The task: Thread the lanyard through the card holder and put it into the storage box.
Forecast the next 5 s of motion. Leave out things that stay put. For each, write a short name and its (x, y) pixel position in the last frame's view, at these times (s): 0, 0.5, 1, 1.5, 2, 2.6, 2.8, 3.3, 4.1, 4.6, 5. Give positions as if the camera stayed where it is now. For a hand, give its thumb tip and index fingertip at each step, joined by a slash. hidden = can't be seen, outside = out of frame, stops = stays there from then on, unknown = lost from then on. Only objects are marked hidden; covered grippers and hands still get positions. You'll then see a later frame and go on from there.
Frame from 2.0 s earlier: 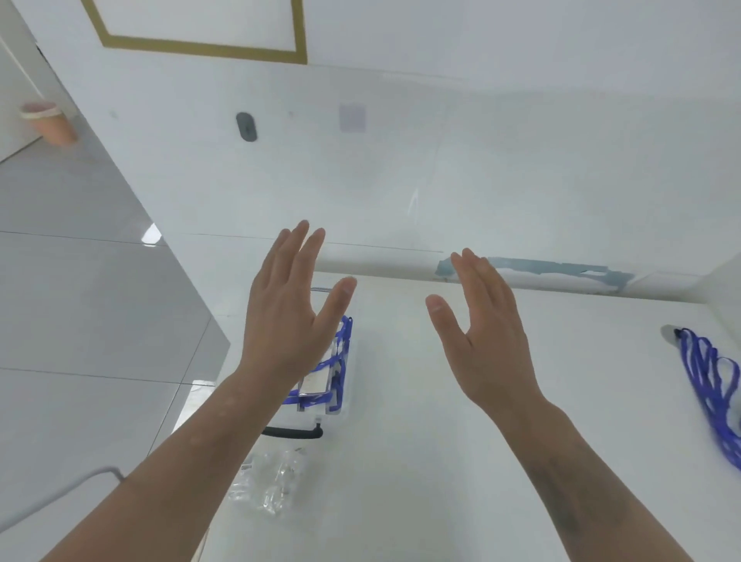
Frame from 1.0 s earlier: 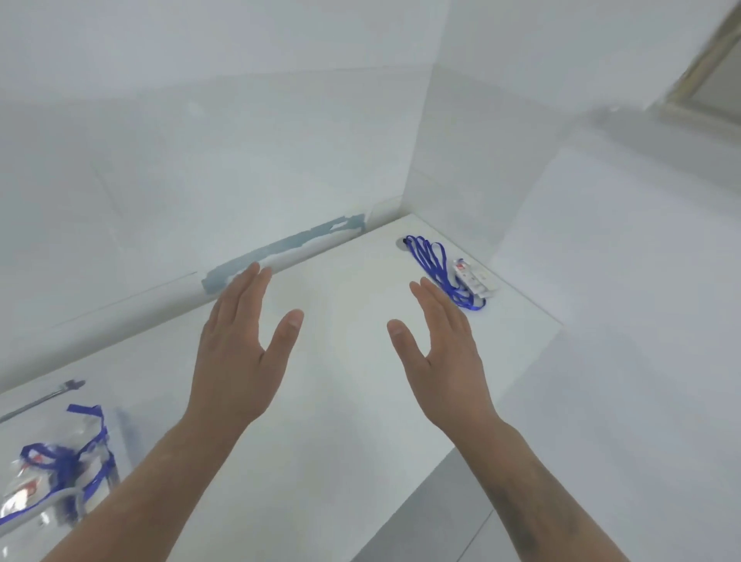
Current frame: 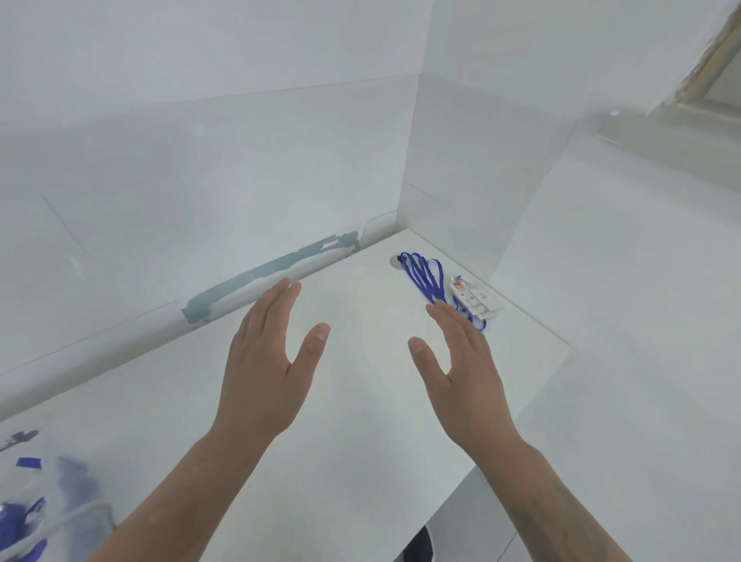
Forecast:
clear card holder with blue lanyard: (467, 297) (467, 297) (467, 297) (462, 294) (457, 289) (439, 266) (426, 256) (366, 243) (299, 273) (324, 285) (302, 298)
left hand: (319, 326)/(297, 282) (426, 271)/(402, 249) (445, 291)/(439, 292) (449, 272)/(448, 279) (453, 263)/(452, 266) (435, 260)/(431, 265) (417, 249)/(418, 253) (357, 244)/(359, 243) (288, 277)/(288, 272) (325, 278)/(321, 286) (290, 301)/(292, 298)
right hand: (416, 341)/(426, 305) (485, 279)/(483, 261) (480, 287)/(476, 281) (469, 288)/(464, 281) (459, 270)/(457, 261) (458, 255)/(456, 256) (452, 257)/(443, 247) (381, 243)/(382, 242) (313, 276)/(322, 287) (322, 274)/(322, 275) (318, 290)/(327, 301)

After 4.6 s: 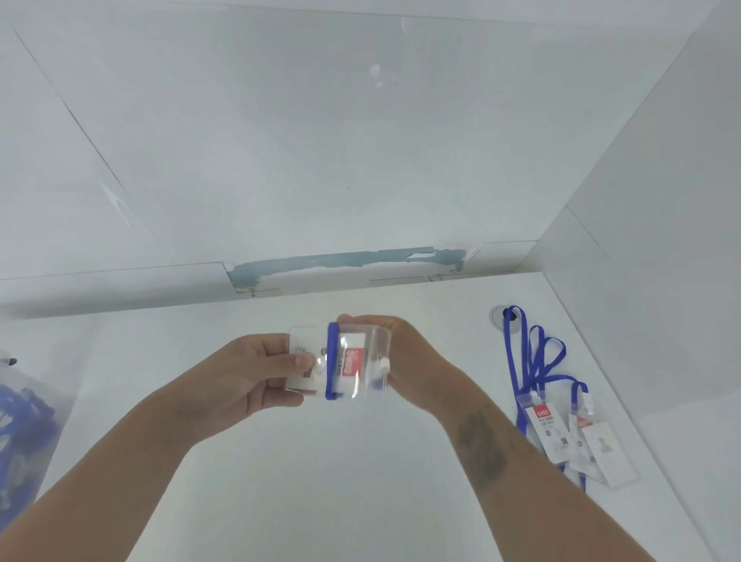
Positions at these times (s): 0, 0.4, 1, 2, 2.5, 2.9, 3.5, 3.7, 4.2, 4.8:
clear card holder with blue lanyard: (336, 360) (305, 355) (281, 339) (280, 361) (290, 402) (276, 403) (52, 459) outside outside outside
left hand: (322, 370)/(330, 361) (289, 352)/(294, 349) (268, 348)/(272, 341) (264, 377)/(277, 369) (261, 379)/(266, 369) (246, 389)/(251, 386) (50, 424)/(57, 422) outside outside outside
right hand: (346, 337)/(338, 345) (324, 364)/(333, 384) (293, 388)/(297, 420) (323, 320)/(292, 326) (288, 384)/(288, 364) (316, 368)/(294, 364) (98, 420)/(51, 432) outside outside outside

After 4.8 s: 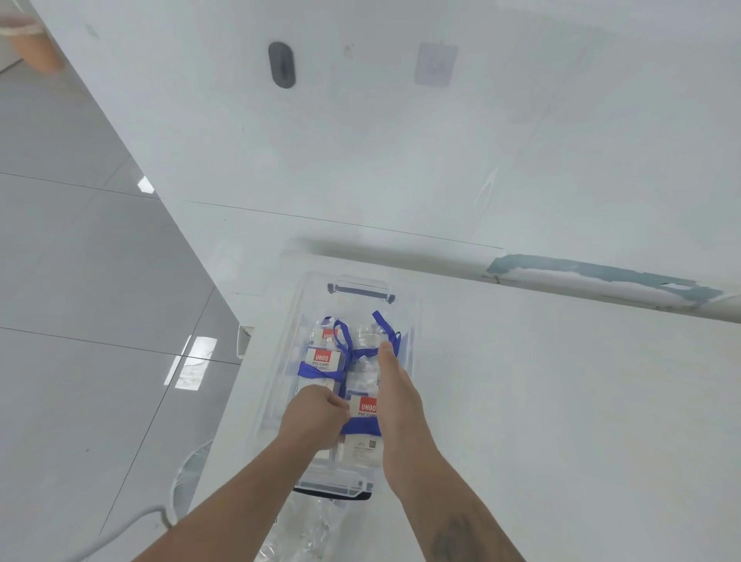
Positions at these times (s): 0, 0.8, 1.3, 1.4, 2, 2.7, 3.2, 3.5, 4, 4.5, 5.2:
left hand: (351, 409)/(346, 409) (352, 398)/(334, 407) (338, 337)/(344, 360) (354, 337)/(349, 325) (660, 419)/(594, 347) outside outside outside outside outside outside
right hand: (379, 345)/(370, 360) (379, 364)/(360, 388) (473, 364)/(444, 347) (506, 363)/(494, 341) outside outside outside outside outside outside outside

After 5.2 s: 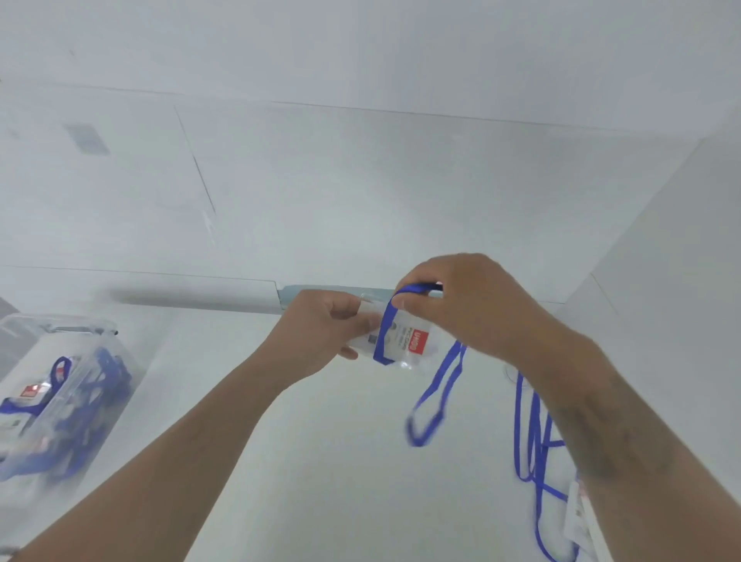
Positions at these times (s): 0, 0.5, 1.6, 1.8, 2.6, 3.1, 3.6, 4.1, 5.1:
clear card holder with blue lanyard: (396, 336) (346, 296) (287, 349) (305, 370) (341, 336) (328, 362) (298, 396) (231, 403) outside
left hand: (378, 315)/(385, 319) (326, 290)/(333, 293) (278, 335)/(284, 337) (287, 348)/(295, 354) (308, 327)/(313, 319) (303, 352)/(308, 343) (267, 392)/(280, 377) (200, 398)/(212, 386) outside
right hand: (398, 293)/(399, 302) (326, 352)/(314, 377) (288, 352)/(287, 356) (309, 323)/(315, 318) (340, 323)/(332, 317) (357, 335)/(321, 340) (331, 366)/(294, 370) (254, 374)/(222, 381) outside

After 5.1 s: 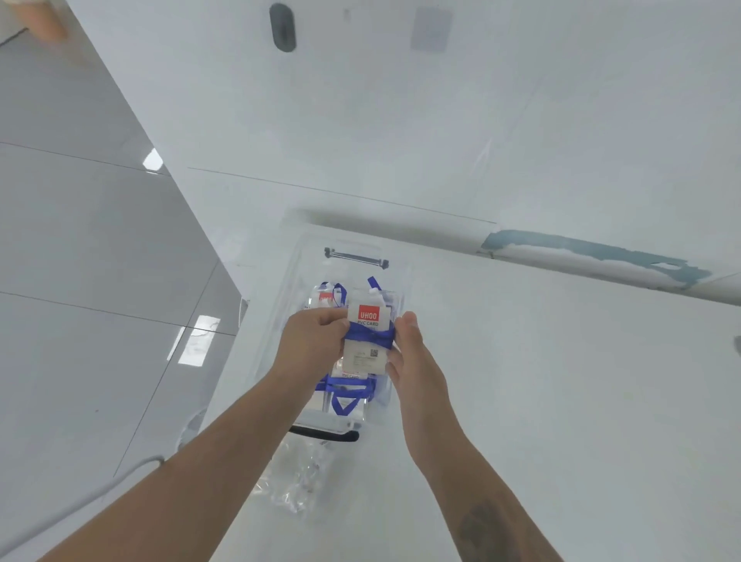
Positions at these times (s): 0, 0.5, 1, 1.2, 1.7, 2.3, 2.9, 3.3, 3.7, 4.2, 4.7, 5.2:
clear card holder with blue lanyard: (368, 335) (340, 312) (349, 302) (348, 303) (344, 307) hidden hidden hidden hidden hidden hidden hidden
left hand: (345, 318)/(359, 313) (319, 265)/(348, 297) (337, 242)/(335, 274) (337, 241)/(333, 269) (316, 250)/(331, 267) (386, 274)/(360, 229) (658, 345)/(607, 290) outside outside outside outside outside
right hand: (399, 321)/(376, 324) (364, 290)/(341, 302) (350, 276)/(332, 291) (344, 268)/(330, 289) (354, 278)/(334, 296) (479, 305)/(497, 268) outside outside outside outside outside outside

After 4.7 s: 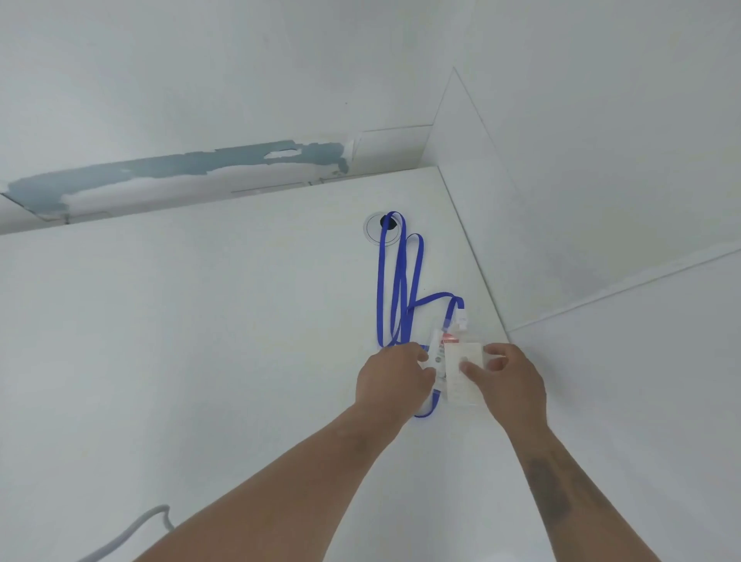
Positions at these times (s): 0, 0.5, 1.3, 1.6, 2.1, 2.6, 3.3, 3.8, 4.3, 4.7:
clear card holder with blue lanyard: (464, 371) (407, 293) outside outside hidden hidden hidden hidden outside outside
left hand: (427, 363)/(422, 350) (388, 300)/(390, 309) outside outside unknown
right hand: (462, 360)/(483, 350) (434, 302)/(432, 306) (25, 198)/(27, 264) outside outside unknown

